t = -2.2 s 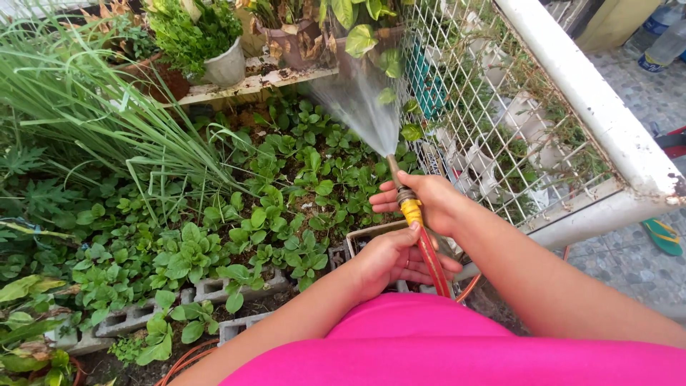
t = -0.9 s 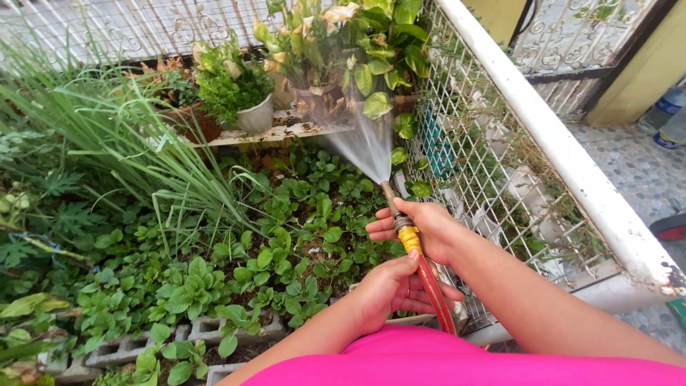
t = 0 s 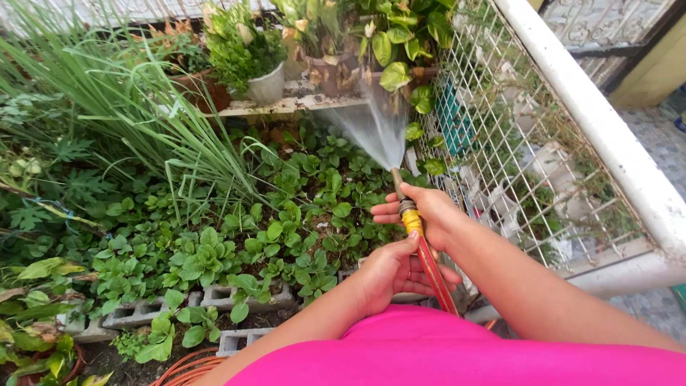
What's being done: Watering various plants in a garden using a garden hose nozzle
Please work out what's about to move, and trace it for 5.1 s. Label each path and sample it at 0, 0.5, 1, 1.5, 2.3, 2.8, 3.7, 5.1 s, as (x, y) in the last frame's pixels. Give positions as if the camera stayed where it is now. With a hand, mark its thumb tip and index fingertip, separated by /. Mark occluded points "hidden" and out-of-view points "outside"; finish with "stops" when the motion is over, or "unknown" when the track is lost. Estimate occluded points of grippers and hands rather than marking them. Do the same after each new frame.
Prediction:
orange garden hose with spray nozzle: (412, 221) (424, 230) (410, 244) (403, 266) (428, 275) (414, 273) (370, 259) (364, 248)
left hand: (419, 235)/(440, 260) (429, 241)/(442, 270) (421, 252)/(439, 279) (413, 265)/(442, 297) (438, 277)/(450, 309) (424, 272)/(436, 302) (378, 256)/(396, 281) (372, 246)/(393, 272)
right hand: (402, 187)/(389, 199) (419, 193)/(403, 204) (398, 212)/(386, 228) (393, 240)/(382, 260) (425, 249)/(411, 266) (407, 251)/(401, 265) (358, 240)/(352, 260) (350, 224)/(347, 241)

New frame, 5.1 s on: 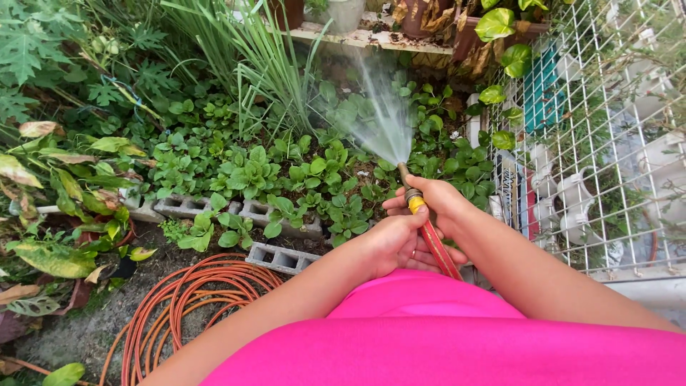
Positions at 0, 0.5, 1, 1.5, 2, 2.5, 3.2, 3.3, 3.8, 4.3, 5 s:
right hand: (407, 176)/(397, 193) (407, 168)/(403, 188) (397, 173)/(399, 187) (398, 174)/(395, 189) (396, 178)/(402, 192) (396, 184)/(408, 190) (395, 182)/(400, 192) (395, 183)/(402, 193) (394, 188)/(405, 192) (400, 183)/(393, 197) (395, 192)/(388, 208)

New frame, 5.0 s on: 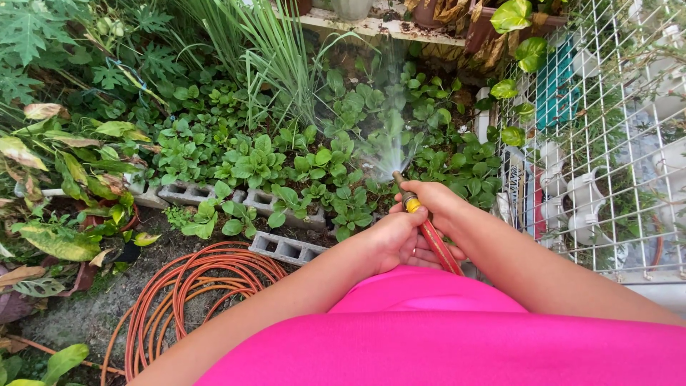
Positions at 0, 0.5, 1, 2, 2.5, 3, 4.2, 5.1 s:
orange garden hose with spray nozzle: (413, 205) (412, 205) (412, 203) (420, 207) (438, 222) (442, 222) (439, 240) (375, 247)
left hand: (428, 205)/(447, 236) (427, 204)/(445, 235) (427, 202)/(446, 232) (436, 208)/(455, 239) (455, 230)/(446, 224) (458, 227)/(470, 260) (458, 248)/(466, 277) (385, 252)/(395, 268)
right hand: (400, 185)/(392, 201) (400, 186)/(392, 202) (400, 183)/(393, 199) (409, 189)/(400, 205) (428, 201)/(417, 214) (434, 201)/(423, 216) (432, 220)/(423, 235) (365, 228)/(362, 242)

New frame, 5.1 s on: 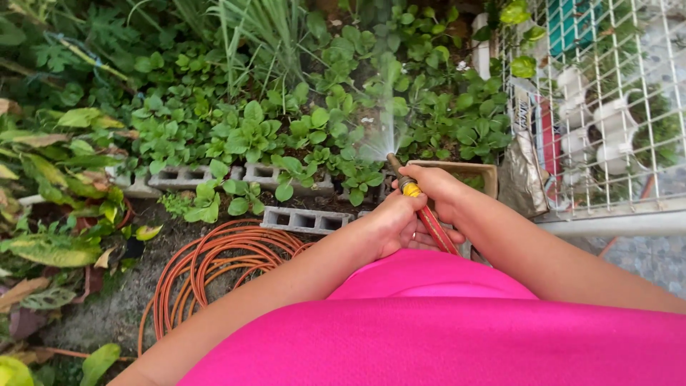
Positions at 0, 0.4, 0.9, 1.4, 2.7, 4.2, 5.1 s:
orange garden hose with spray nozzle: (411, 190) (415, 188) (429, 209) (419, 205) (300, 215) (339, 217) (319, 195)
left hand: (426, 192)/(435, 207) (424, 190)/(440, 213) (432, 209)/(441, 214) (424, 212)/(432, 214) (300, 221)/(308, 246) (336, 223)/(343, 245) (325, 200)/(340, 217)
right hand: (398, 172)/(393, 187) (402, 167)/(395, 185) (420, 187)/(415, 206) (409, 189)/(412, 202) (301, 194)/(293, 208) (348, 226)/(333, 253) (318, 215)/(316, 231)

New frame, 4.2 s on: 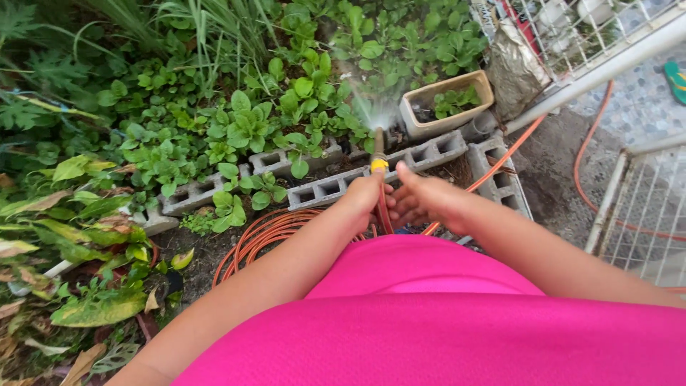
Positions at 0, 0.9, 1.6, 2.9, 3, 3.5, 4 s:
orange garden hose with spray nozzle: (379, 165) (355, 148) (302, 105) (264, 124) (275, 123) (283, 107) (279, 79)
left hand: (379, 171)/(392, 191) (362, 152)/(380, 164) (303, 125)/(328, 155) (272, 138)/(294, 141) (276, 140)/(298, 144) (268, 123)/(292, 129) (259, 90)/(282, 103)
right hand: (402, 164)/(390, 199) (363, 167)/(366, 185) (313, 140)/(318, 162) (344, 200)/(360, 200) (404, 205)/(399, 199) (411, 215)/(405, 197) (372, 221)/(378, 213)

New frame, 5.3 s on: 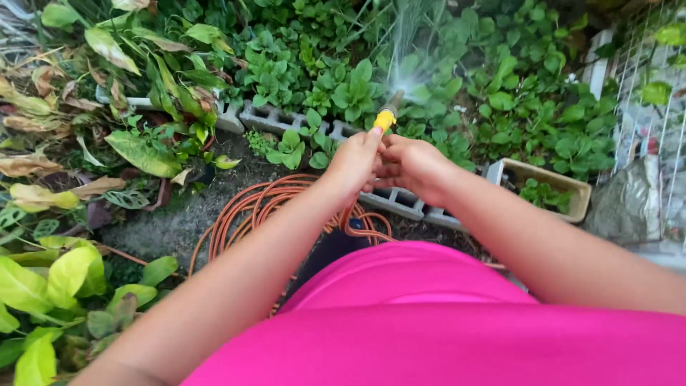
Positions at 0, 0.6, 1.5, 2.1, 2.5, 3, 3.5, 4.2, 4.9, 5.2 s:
orange garden hose with spray nozzle: (385, 120) (370, 128) (353, 124) (351, 118) (378, 125) (378, 128) (380, 126) (384, 129) stops
left hand: (381, 131)/(386, 153) (369, 136)/(379, 156) (352, 134)/(362, 156) (352, 128)/(360, 147) (381, 136)/(389, 154) stops
right hand: (378, 155)/(367, 146) (372, 115)/(368, 142) (354, 108)/(345, 121) (351, 96)/(342, 116) (370, 99)/(374, 112) (380, 104)/(363, 117) (380, 102)/(369, 117) (377, 107)/(385, 120) (379, 100)/(384, 118) (385, 106)/(378, 120)

